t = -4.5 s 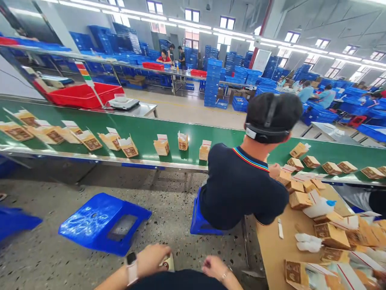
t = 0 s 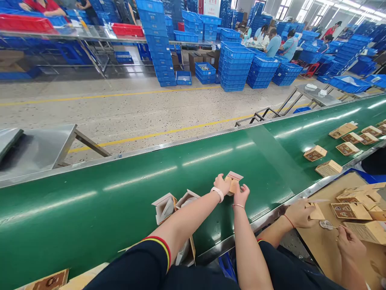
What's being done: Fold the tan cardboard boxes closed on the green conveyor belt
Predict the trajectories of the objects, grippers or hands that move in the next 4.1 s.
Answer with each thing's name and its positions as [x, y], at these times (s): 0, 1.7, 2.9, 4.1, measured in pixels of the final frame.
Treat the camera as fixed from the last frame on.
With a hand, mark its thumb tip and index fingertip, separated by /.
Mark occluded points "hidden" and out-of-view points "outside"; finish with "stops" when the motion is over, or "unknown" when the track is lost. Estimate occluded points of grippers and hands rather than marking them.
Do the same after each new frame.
tan cardboard box: [233, 183] [255, 178] stops
tan cardboard box: [188, 201] [188, 201] [219, 180] [234, 182]
tan cardboard box: [165, 208] [208, 170] [239, 160] [239, 160]
tan cardboard box: outside outside outside [233, 218]
left hand: [231, 179]/[227, 175] [207, 167]/[204, 164] [218, 192]/[221, 190] [238, 174]/[235, 176]
right hand: [237, 184]/[242, 185] [216, 171]/[218, 167] [262, 177]/[276, 170] [229, 230]/[233, 210]

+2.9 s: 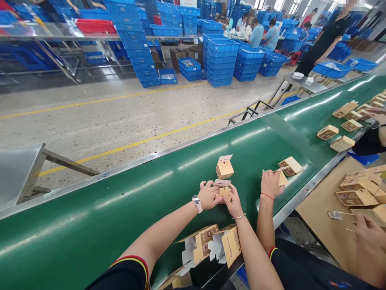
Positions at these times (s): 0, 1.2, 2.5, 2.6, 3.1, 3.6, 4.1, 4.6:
tan cardboard box: [224, 190] [238, 187] [286, 170] [286, 170] [286, 170] [286, 170] hidden hidden
tan cardboard box: [226, 246] [242, 225] [217, 180] [217, 177] [224, 174] [229, 174] [234, 169] [234, 165]
left hand: [221, 197]/[224, 194] [238, 174]/[235, 176] [213, 189]/[215, 175] [215, 187]/[217, 176] [223, 182]/[227, 173] [229, 184]/[231, 174] [234, 181]/[237, 173] [233, 168]/[233, 168]
right hand: [264, 175]/[277, 165] [238, 234]/[239, 214] [219, 187]/[219, 178] [220, 187]/[219, 179] [247, 184]/[249, 174] [228, 181]/[228, 176] [282, 160]/[281, 155] [270, 164]/[268, 158]

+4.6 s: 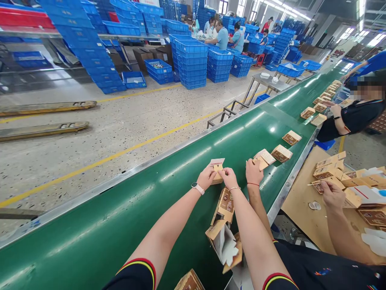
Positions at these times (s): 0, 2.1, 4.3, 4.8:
tan cardboard box: [217, 171] [235, 154] hidden hidden
tan cardboard box: [234, 251] [212, 200] [257, 184] [257, 184]
tan cardboard box: hidden hidden [224, 256] [232, 259]
left hand: [216, 173]/[216, 172] [207, 203]/[208, 186] [233, 201]/[228, 199] [223, 245]/[227, 239]
right hand: [252, 163]/[250, 157] [248, 173]/[250, 169] [234, 193]/[238, 191] [233, 183]/[236, 182]

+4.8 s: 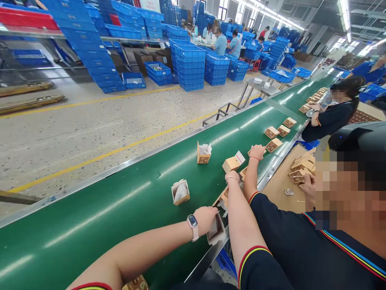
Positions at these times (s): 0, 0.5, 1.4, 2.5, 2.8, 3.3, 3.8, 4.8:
tan cardboard box: [244, 173] [213, 185] [209, 200] [220, 185] stops
tan cardboard box: [224, 198] [224, 198] [224, 198] [200, 211] [197, 210] [167, 178] [155, 189] [171, 178]
tan cardboard box: [216, 230] [142, 232] [181, 193] stops
left hand: [210, 222]/[214, 219] [148, 214]/[152, 216] [204, 210]/[208, 196] [208, 185]/[208, 182] [171, 191]/[170, 189] [180, 200]/[168, 172] [154, 198]/[152, 186] [170, 179]/[168, 180]
right hand: [223, 175]/[225, 174] [209, 191]/[207, 191] [213, 212]/[214, 199] [214, 203]/[211, 194] [199, 203]/[193, 200] [168, 192]/[182, 173] unknown

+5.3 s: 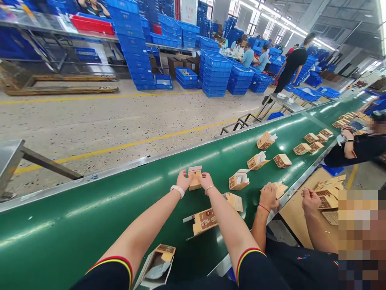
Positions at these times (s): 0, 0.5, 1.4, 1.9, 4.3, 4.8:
tan cardboard box: [195, 178] [202, 174] [216, 168] [216, 168] [216, 168] hidden
tan cardboard box: [239, 180] [239, 180] [239, 180] [239, 180] hidden [191, 188]
tan cardboard box: [233, 202] [233, 202] [205, 185] [207, 174] [235, 158] [235, 158]
tan cardboard box: [204, 221] [211, 216] [211, 165] stops
left hand: [192, 176]/[188, 173] [211, 216]/[209, 201] [188, 206]/[192, 194] [200, 190]/[201, 180] [170, 157]/[165, 151] [187, 190]/[181, 181]

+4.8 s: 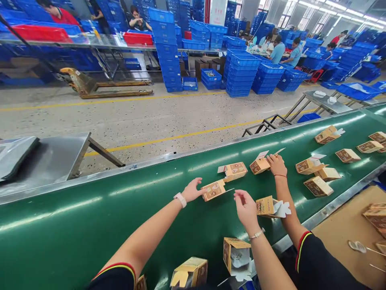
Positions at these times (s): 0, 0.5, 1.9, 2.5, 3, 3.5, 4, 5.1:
tan cardboard box: [214, 190] [219, 187] [242, 190] [264, 182] stops
tan cardboard box: [237, 256] [237, 256] [237, 256] [252, 214] [223, 198] [224, 194] [252, 180] [252, 180]
tan cardboard box: hidden hidden hidden [204, 267] [204, 267] [204, 267] [204, 267] [224, 165]
left hand: [208, 192]/[203, 181] [214, 196]/[210, 187] [235, 187]/[230, 184] [224, 217]/[226, 203] [211, 202]/[217, 196] [219, 192]/[218, 189] [220, 178]/[218, 176] [196, 182]/[192, 170]
right hand: [235, 196]/[233, 195] [205, 196]/[217, 184] [237, 191]/[243, 192] [245, 219]/[240, 221] [220, 213]/[228, 199] [226, 193]/[227, 195] [265, 182]/[270, 181] [226, 176]/[230, 159]

